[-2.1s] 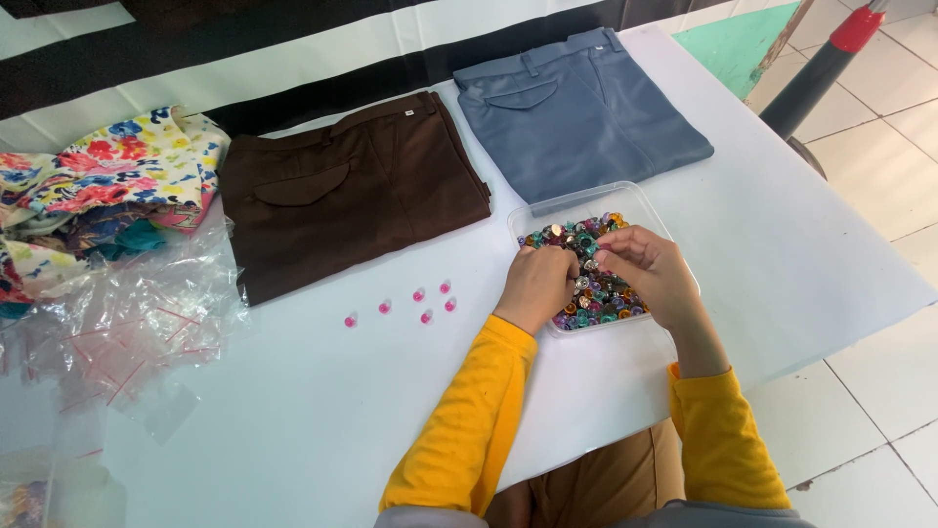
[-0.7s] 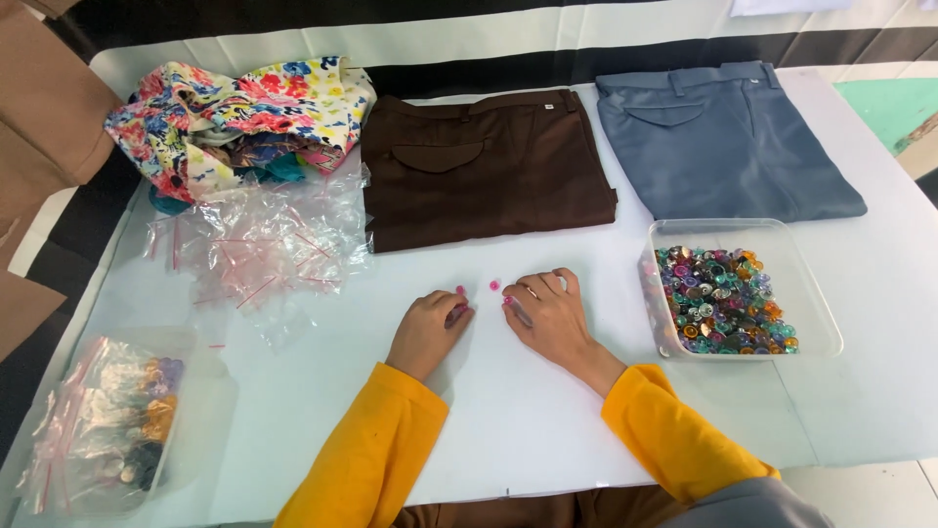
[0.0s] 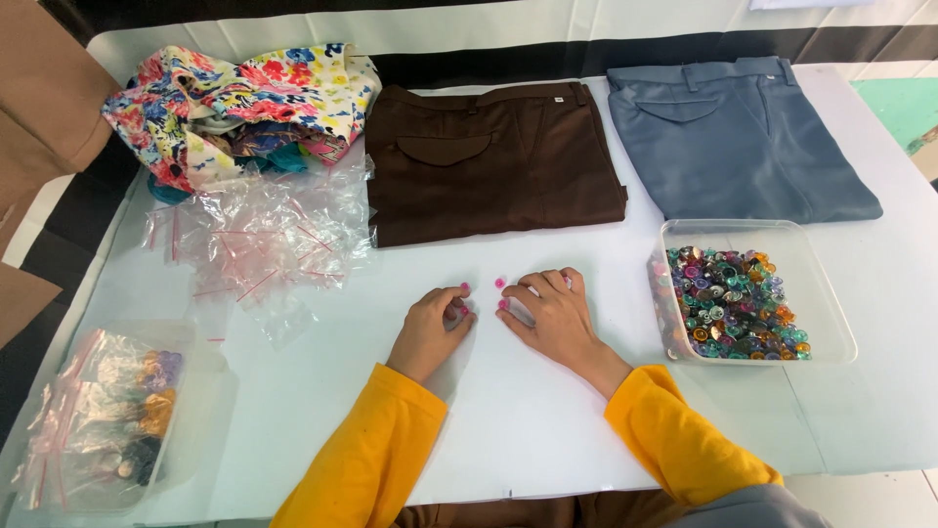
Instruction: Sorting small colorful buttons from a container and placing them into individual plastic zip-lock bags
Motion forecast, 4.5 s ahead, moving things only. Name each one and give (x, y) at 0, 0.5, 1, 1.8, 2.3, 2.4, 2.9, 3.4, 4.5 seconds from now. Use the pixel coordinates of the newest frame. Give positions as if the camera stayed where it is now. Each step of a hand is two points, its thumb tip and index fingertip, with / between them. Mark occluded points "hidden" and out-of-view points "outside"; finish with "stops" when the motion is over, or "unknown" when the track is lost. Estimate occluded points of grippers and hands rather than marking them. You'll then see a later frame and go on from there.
left hand: (470, 316)/(466, 294) (470, 314)/(466, 297) (465, 304)/(458, 285) (692, 305)/(708, 259) (695, 328)/(695, 291) (686, 310)/(692, 284) (707, 306)/(713, 281) (736, 292)/(727, 279) (739, 311)/(746, 302)
right hand: (502, 308)/(507, 297) (505, 307)/(507, 298) (516, 309)/(517, 287) (723, 295)/(716, 264) (695, 350)/(698, 294) (684, 346)/(697, 283) (733, 313)/(725, 275) (763, 292)/(758, 265) (802, 275)/(784, 250)

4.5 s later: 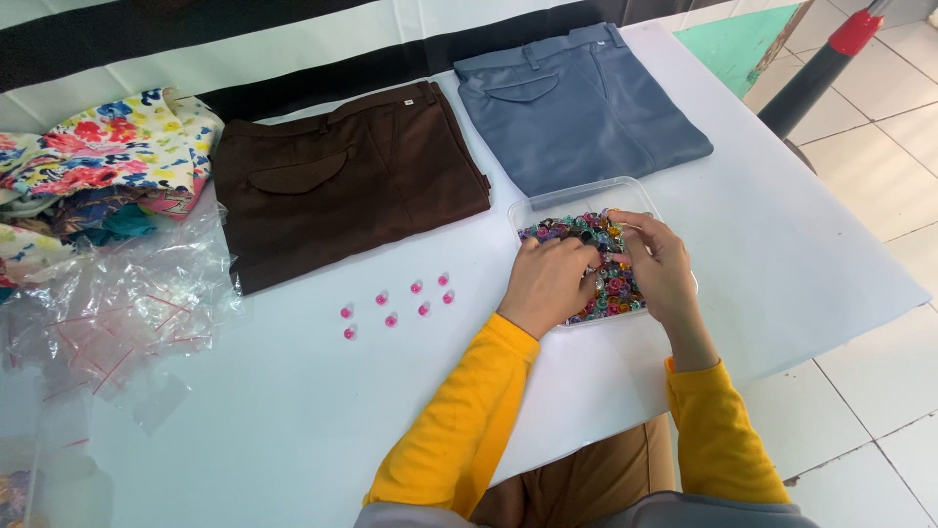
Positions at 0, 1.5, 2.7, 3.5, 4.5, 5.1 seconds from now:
pink button: hidden (606, 238) (611, 240) (509, 264) (298, 328) hidden
left hand: (589, 277)/(594, 267) (552, 270)/(553, 239) (562, 299)/(566, 302) (385, 319)/(391, 304) (320, 368)/(317, 363) (320, 348)/(310, 341)
right hand: (627, 232)/(608, 213) (607, 243)/(593, 223) (610, 240)/(597, 233) (512, 254)/(508, 250) (303, 328)/(294, 326) (318, 323)/(309, 318)

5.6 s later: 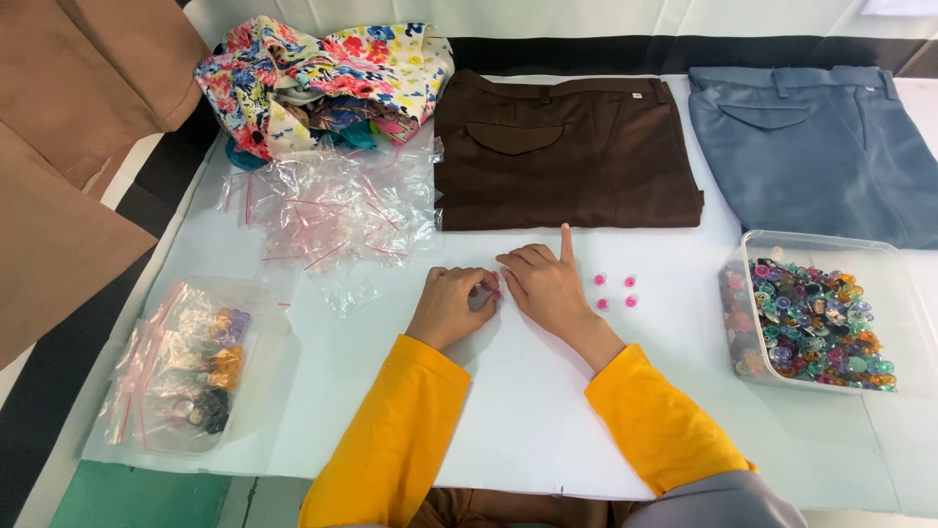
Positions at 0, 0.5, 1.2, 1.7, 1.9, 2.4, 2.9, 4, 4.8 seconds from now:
small clear zip-lock bag: (352, 292) (352, 292) (352, 292) (352, 292) (352, 292) (360, 287) (499, 313) (568, 309) (556, 282)
left hand: (498, 299)/(493, 290) (498, 298)/(494, 287) (465, 324)/(445, 295) (353, 326)/(332, 299) (343, 316)/(330, 289) (365, 307)/(360, 307) (495, 322)/(492, 319) (589, 331)/(597, 266) (569, 288)/(568, 234)
right hand: (507, 272)/(502, 261) (527, 305)/(529, 289) (500, 315)/(498, 301) (361, 320)/(344, 292) (359, 313)/(347, 287) (375, 305)/(372, 298) (510, 322)/(510, 286) (608, 271)/(585, 294) (573, 272)/(558, 281)

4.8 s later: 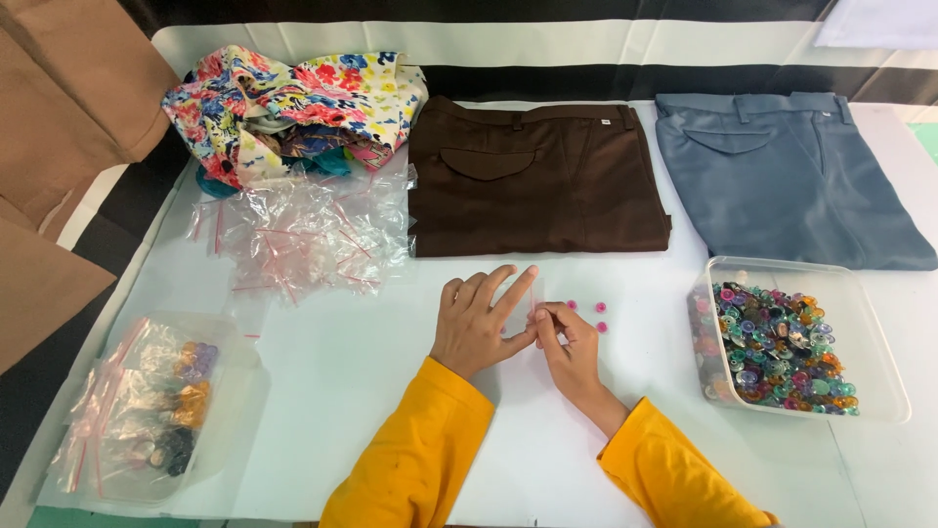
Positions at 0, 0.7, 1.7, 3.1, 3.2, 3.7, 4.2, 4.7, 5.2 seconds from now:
small clear zip-lock bag: (528, 320) (525, 305) (450, 264) (508, 333) (508, 333) (507, 333) (487, 304) (448, 274) (491, 309)
left hand: (540, 326)/(536, 274) (535, 319)/(532, 277) (474, 271)/(438, 231) (512, 297)/(548, 337) (509, 295)/(550, 337) (512, 294)/(544, 334) (464, 267)/(514, 276) (412, 248)/(465, 236) (479, 277)/(524, 293)
right hand: (543, 311)/(529, 320) (534, 332)/(520, 315) (472, 348)/(461, 344) (544, 319)/(542, 305) (546, 322)/(535, 307) (525, 323)/(529, 348) (563, 296)/(548, 278) (506, 341)/(486, 330) (550, 309)/(545, 299)

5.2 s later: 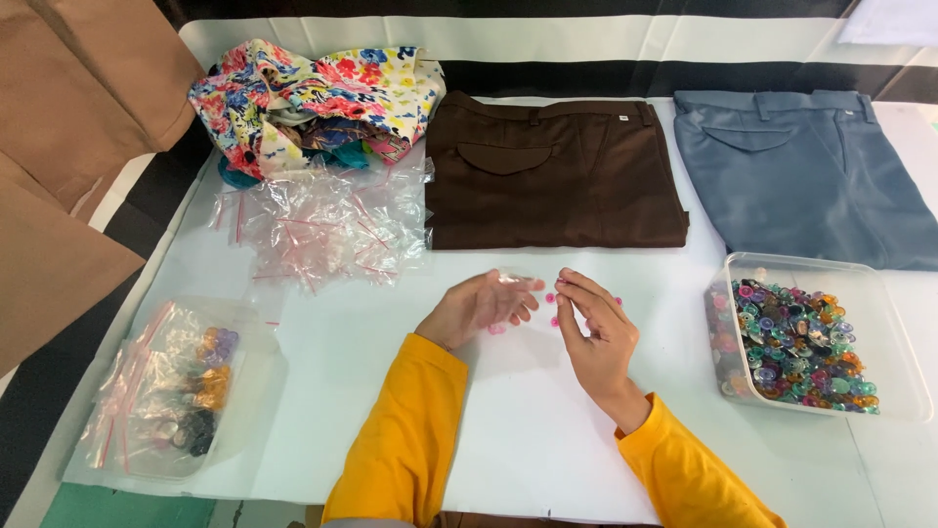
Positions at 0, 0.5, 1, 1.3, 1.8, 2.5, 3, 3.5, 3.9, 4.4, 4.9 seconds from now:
small clear zip-lock bag: (503, 301) (513, 324) (516, 320) (490, 285) (480, 278) (517, 333) (517, 334) (521, 322) (495, 285) (520, 307) (545, 347)
left hand: (493, 268)/(537, 284) (521, 297)/(543, 331) (503, 281)/(538, 312) (457, 253)/(514, 255) (449, 245)/(503, 241) (532, 308)/(558, 337) (528, 308)/(544, 334) (506, 283)/(556, 306) (465, 251)/(514, 246) (507, 268)/(555, 285) (560, 319)/(581, 347)
right hand: (563, 298)/(558, 289) (541, 311)/(533, 306) (563, 315)/(544, 295) (555, 303)/(538, 276) (545, 332)/(532, 328) (545, 318)/(543, 311) (545, 325)/(537, 314) (569, 310)/(562, 292) (578, 323)/(566, 293) (582, 321)/(575, 317) (573, 337)/(569, 324)

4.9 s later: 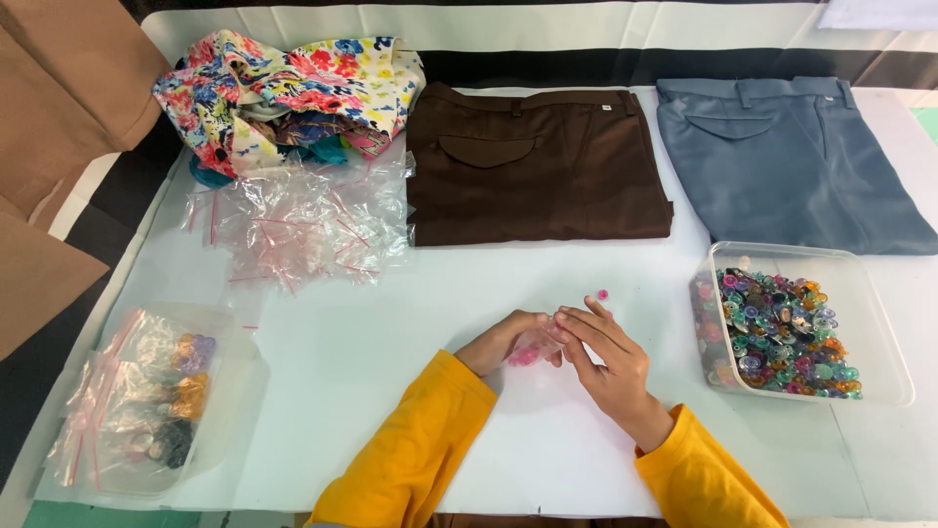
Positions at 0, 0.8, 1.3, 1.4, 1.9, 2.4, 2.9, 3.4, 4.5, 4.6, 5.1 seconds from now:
small clear zip-lock bag: (533, 343) (493, 291) (510, 306) (521, 320) (544, 346) (541, 338) (587, 309) (572, 290) (579, 293) (578, 297) (574, 308)
left hand: (548, 315)/(570, 342) (464, 262)/(519, 256) (505, 278)/(546, 277) (528, 297)/(563, 292) (559, 327)/(575, 354) (549, 307)/(577, 337) (565, 317)/(581, 324) (553, 303)/(570, 288) (563, 332)/(561, 301) (564, 328)/(561, 307) (573, 349)/(561, 319)
right hand: (562, 332)/(558, 320) (594, 317)/(597, 276) (558, 326)/(549, 321) (581, 315)/(578, 310) (575, 336)/(564, 321) (558, 345)/(568, 313) (598, 309)/(599, 307) (571, 309)/(562, 308) (573, 317)/(568, 313) (573, 317)/(569, 310) (574, 318)/(574, 307)

